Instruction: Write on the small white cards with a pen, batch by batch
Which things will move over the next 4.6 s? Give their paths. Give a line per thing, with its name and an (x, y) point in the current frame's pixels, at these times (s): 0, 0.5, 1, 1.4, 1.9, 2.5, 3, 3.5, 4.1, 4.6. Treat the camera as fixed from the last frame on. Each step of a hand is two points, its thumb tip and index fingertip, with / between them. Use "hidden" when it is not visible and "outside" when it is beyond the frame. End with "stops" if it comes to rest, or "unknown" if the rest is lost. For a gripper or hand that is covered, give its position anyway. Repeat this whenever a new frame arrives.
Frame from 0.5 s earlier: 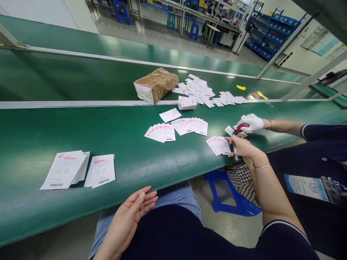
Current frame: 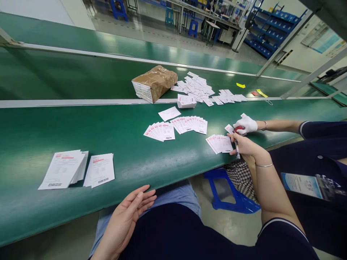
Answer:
ballpoint pen: (237, 149) (224, 151) (121, 175) (124, 203) (152, 189) (159, 184) (157, 186) (161, 184) (163, 185) (163, 181)
batch of small white cards: (100, 170) (100, 170) (100, 170) (106, 202) (122, 212) (135, 206) (134, 205) (133, 203) (130, 202) (133, 201)
left hand: (144, 190)/(148, 186) (110, 199)/(113, 193) (84, 211)/(95, 202) (84, 234)/(103, 225) (120, 222)/(141, 213) (135, 214)/(152, 208) (136, 213)/(151, 207) (135, 211)/(147, 200) (133, 211)/(144, 197) (137, 210)/(148, 199)
right hand: (231, 154)/(233, 144) (218, 148)/(220, 143) (112, 190)/(105, 168) (113, 219)/(111, 200) (126, 191)/(144, 180) (134, 188)/(151, 176) (132, 187)/(148, 178) (139, 187)/(154, 177) (141, 187)/(156, 177) (139, 184)/(155, 174)

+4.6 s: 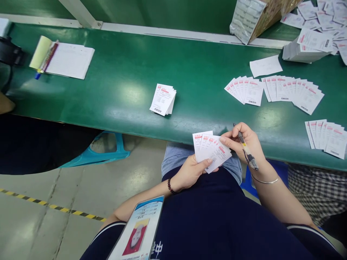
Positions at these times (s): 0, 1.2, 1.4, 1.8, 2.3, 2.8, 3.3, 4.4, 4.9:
ballpoint pen: (246, 148) (245, 149) (246, 149) (245, 151) (245, 153) (246, 157) (247, 157) (234, 153) (227, 145)
batch of small white cards: (210, 150) (210, 150) (209, 148) (207, 147) (205, 146) (206, 146) (206, 145) (205, 146) (201, 144)
left hand: (215, 159)/(218, 154) (214, 158)/(216, 152) (214, 157)/(217, 151) (212, 156)/(214, 147) (212, 156)/(213, 146) (211, 156)/(211, 142) (213, 155)/(212, 142) (211, 156)/(211, 146) (208, 153)/(207, 140)
right hand: (221, 139)/(234, 137) (221, 141)/(235, 139) (222, 142)/(235, 140) (221, 143)/(235, 141) (221, 145)/(235, 143) (224, 148)/(237, 145) (224, 148)/(238, 144) (212, 149)/(225, 142) (206, 147)/(218, 136)

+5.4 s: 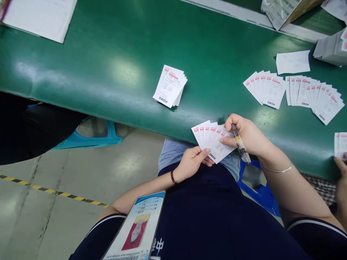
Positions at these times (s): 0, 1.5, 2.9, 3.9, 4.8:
ballpoint pen: (240, 144) (234, 131) (230, 136) (231, 137) (235, 134)
right hand: (219, 141)/(229, 131) (207, 135)/(207, 136) (206, 137)/(205, 141) (205, 138)/(205, 140) (209, 136)/(210, 139)

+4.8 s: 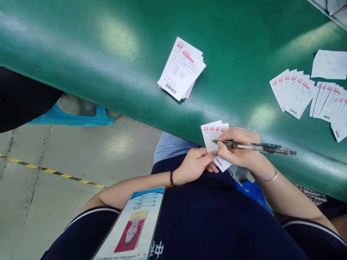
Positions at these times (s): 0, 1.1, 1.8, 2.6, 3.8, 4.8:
ballpoint pen: (254, 147) (255, 147) (259, 148) (258, 149) (263, 152) (262, 152)
right hand: (220, 141)/(222, 146) (221, 141)/(221, 145) (224, 143)/(226, 147) (224, 142)/(225, 146) (228, 144)/(229, 148) (228, 143)/(228, 147)

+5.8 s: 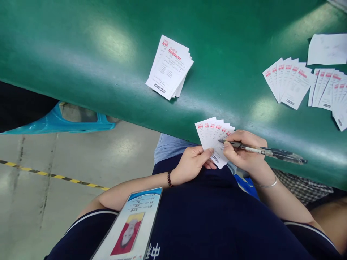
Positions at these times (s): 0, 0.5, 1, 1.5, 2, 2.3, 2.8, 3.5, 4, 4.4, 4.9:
ballpoint pen: (262, 151) (262, 152) (262, 152) (267, 154) (265, 155) (264, 155) (265, 156) (267, 160) (267, 160) (267, 160) (305, 162)
right hand: (226, 143)/(227, 145) (226, 143)/(227, 145) (227, 143)/(227, 145) (230, 146)/(231, 148) (228, 145)/(230, 149) (229, 144)/(229, 149) (229, 145)/(229, 148) (232, 149)/(233, 152) (230, 148)/(232, 151) (231, 149)/(232, 152) (273, 143)/(275, 132)

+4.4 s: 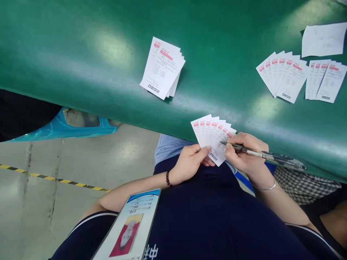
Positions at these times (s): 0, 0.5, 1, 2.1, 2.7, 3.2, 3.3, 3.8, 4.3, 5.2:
ballpoint pen: (264, 155) (300, 154) (313, 115) (313, 121) (284, 118) (324, 118) (331, 120) outside outside (337, 117)
batch of small white cards: (213, 138) (214, 141) (207, 141) (198, 128) (203, 119) (276, 94) (286, 91) outside (346, 77) outside
fanned batch of small white cards: (282, 75) (282, 75) (282, 75) (282, 75) (309, 80) outside outside outside outside outside
fanned batch of small white cards: (325, 80) (325, 80) (327, 80) outside outside stops
left hand: (213, 146)/(214, 155) (215, 150)/(212, 161) (213, 157)/(206, 161) (204, 147)/(198, 140) (212, 140)/(205, 135) (285, 111)/(270, 114) (287, 106)/(280, 111) outside/(342, 89) outside/(341, 80) (281, 133)/(267, 119)
right hand: (227, 145)/(228, 148) (267, 137)/(269, 126) (291, 117)/(304, 96) (312, 113)/(326, 101) (271, 122)/(278, 100) (311, 117)/(322, 100) (318, 118)/(328, 102) outside outside (334, 113)/outside

